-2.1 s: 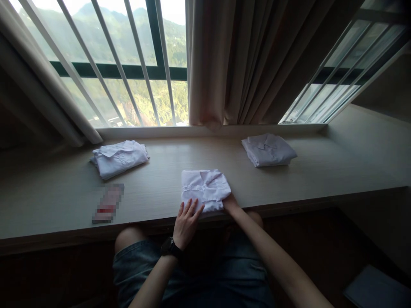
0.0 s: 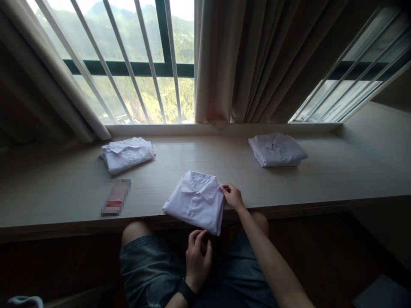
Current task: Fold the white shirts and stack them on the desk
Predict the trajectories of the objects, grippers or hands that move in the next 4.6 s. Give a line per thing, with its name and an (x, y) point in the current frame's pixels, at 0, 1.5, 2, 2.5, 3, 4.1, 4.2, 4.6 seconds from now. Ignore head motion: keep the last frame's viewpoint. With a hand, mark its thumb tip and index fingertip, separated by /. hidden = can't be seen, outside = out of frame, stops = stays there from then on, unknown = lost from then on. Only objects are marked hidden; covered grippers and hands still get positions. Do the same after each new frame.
white collared shirt: (196, 201) (199, 201) (198, 201) (199, 202) (201, 202) (198, 191) (197, 187) (198, 187)
left hand: (206, 240)/(206, 230) (192, 180)/(189, 177) (191, 181)/(186, 170) (187, 181)/(183, 176) (196, 193)/(199, 183) (179, 185)/(176, 183) (178, 186)/(173, 182) (189, 193)/(185, 183)
right hand: (220, 188)/(221, 189) (215, 187)/(220, 189) (212, 192)/(216, 182) (216, 193)/(214, 191) (205, 197)/(208, 185) (217, 182)/(217, 176) (217, 180)/(217, 173) (212, 195)/(214, 185)

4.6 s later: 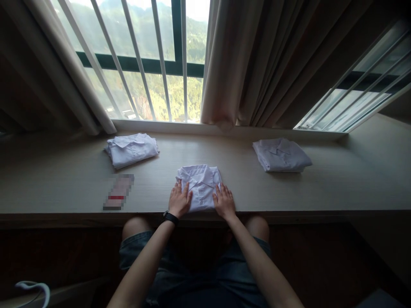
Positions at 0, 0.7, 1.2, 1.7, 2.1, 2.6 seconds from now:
left hand: (192, 192)/(189, 182) (190, 190)/(192, 182) (190, 190)/(194, 182) (198, 186)/(196, 176) (194, 184)/(189, 174) (197, 186)/(196, 176)
right hand: (214, 195)/(216, 186) (210, 171)/(212, 167) (214, 175)/(213, 173) (203, 182)/(205, 174) stops

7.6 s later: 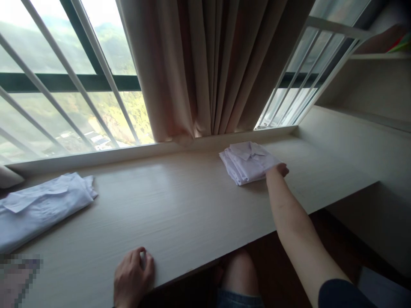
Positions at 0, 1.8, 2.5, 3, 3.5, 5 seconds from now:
white collared shirt: (44, 205) (18, 195) hidden hidden outside outside
left hand: (147, 254)/(145, 251) outside unknown

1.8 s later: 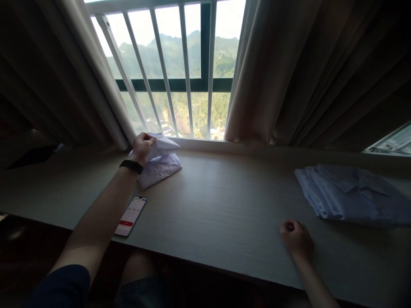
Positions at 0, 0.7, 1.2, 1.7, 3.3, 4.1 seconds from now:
white collared shirt: (158, 154) (200, 218) hidden (254, 247) (230, 289) outside
right hand: (286, 224)/(286, 224) (273, 213)/(256, 204) unknown

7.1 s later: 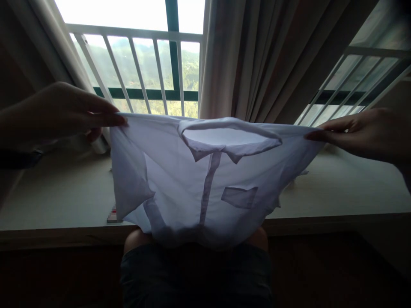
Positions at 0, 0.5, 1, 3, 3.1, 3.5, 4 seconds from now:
white collared shirt: (209, 184) (206, 160) (217, 114) (205, 192) stops
left hand: (123, 120)/(119, 120) (165, 82)/(154, 85) (154, 88)/(149, 90) unknown
right hand: (313, 133)/(313, 132) (271, 86)/(273, 105) (299, 104)/(297, 107) (251, 228)/(246, 218) stops

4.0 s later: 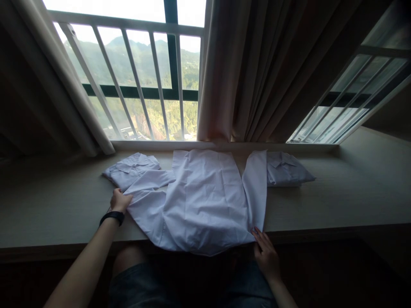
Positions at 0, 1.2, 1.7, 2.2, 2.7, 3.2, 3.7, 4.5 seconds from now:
white collared shirt: (205, 202) (205, 202) (207, 204) (205, 206) (205, 209) (202, 208) (200, 203) (194, 208)
right hand: (257, 244)/(251, 232) (256, 247)/(251, 237) (242, 236)/(238, 229) (212, 216)/(210, 209) (229, 177)/(232, 167) (201, 173)/(204, 168) (220, 152)/(222, 145) (224, 159)/(227, 157)

